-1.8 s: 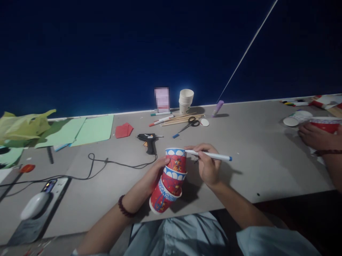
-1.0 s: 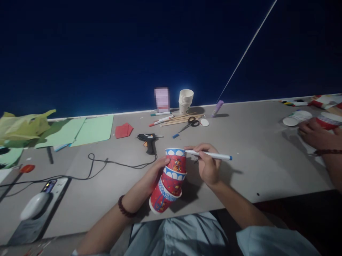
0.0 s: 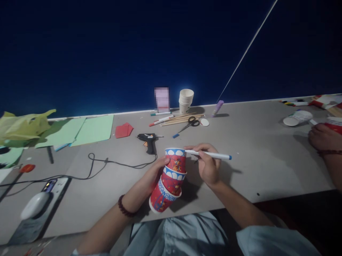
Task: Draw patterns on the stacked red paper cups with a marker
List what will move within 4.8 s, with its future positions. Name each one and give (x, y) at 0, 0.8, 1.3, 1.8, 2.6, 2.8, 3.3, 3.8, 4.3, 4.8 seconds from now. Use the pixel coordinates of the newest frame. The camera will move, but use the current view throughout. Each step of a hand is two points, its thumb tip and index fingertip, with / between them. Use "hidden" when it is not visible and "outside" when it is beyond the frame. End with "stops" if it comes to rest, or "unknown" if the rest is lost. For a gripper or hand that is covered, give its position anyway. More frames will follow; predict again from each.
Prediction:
right hand: (198, 151)/(196, 152) (197, 151)/(194, 152) (197, 152)/(194, 153) (198, 153)/(195, 154) (198, 153)/(193, 153) (197, 154)/(192, 154) (195, 156)/(190, 155) (198, 154)/(193, 154) stops

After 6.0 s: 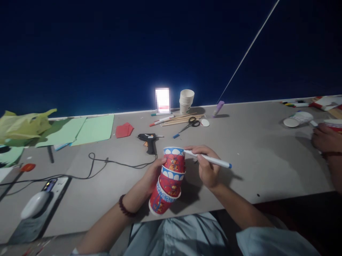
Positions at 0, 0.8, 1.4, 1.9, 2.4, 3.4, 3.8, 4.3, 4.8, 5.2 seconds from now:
stack of red paper cups with blue patterns: (169, 182) (169, 182) (168, 181) (171, 181) (171, 181) (168, 177) (169, 171) (168, 170) (175, 152) (174, 135)
white marker with blue end: (208, 159) (209, 159) (208, 157) (206, 156) (207, 160) (209, 157) (205, 154) (195, 148) (206, 145) (207, 148)
left hand: (168, 159)/(178, 161) (168, 158)/(177, 161) (167, 156)/(179, 162) (169, 155)/(180, 155) (169, 154)/(180, 153) (165, 149)/(178, 157) (164, 149)/(172, 152) (163, 144)/(178, 156) (165, 147)/(176, 151) (159, 145)/(161, 138)
right hand: (198, 155)/(193, 155) (198, 155)/(194, 155) (198, 154)/(194, 153) (196, 154)/(193, 152) (196, 157)/(193, 157) (201, 153)/(196, 150) (196, 150)/(191, 146) (183, 147)/(185, 143) (194, 140)/(196, 137) (193, 144)/(200, 139)

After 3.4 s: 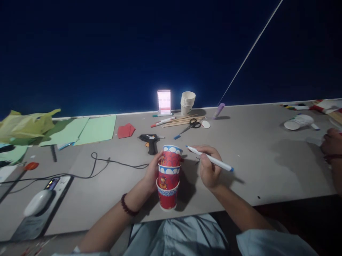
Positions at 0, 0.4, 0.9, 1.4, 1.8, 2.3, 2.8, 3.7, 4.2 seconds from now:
stack of red paper cups with blue patterns: (169, 178) (170, 172) (169, 171) (176, 153) (175, 136) (161, 146) (169, 159) (172, 164) (171, 164)
white marker with blue end: (210, 158) (206, 155) (196, 150) (206, 146) (208, 150) (194, 170) (198, 160) stops
left hand: (166, 150)/(179, 158) (165, 150)/(173, 153) (164, 145)/(179, 157) (166, 148)/(177, 152) (160, 146)/(162, 139) (153, 141)/(161, 138) (165, 150)/(174, 152) (172, 153)/(175, 155) (171, 153)/(174, 155)
right hand: (202, 154)/(197, 151) (197, 151)/(192, 147) (184, 148)/(186, 144) (195, 141)/(197, 139) (194, 145)/(201, 141) (183, 168)/(182, 162) (190, 156)/(184, 154) (186, 158)/(183, 157) (187, 158)/(184, 159)

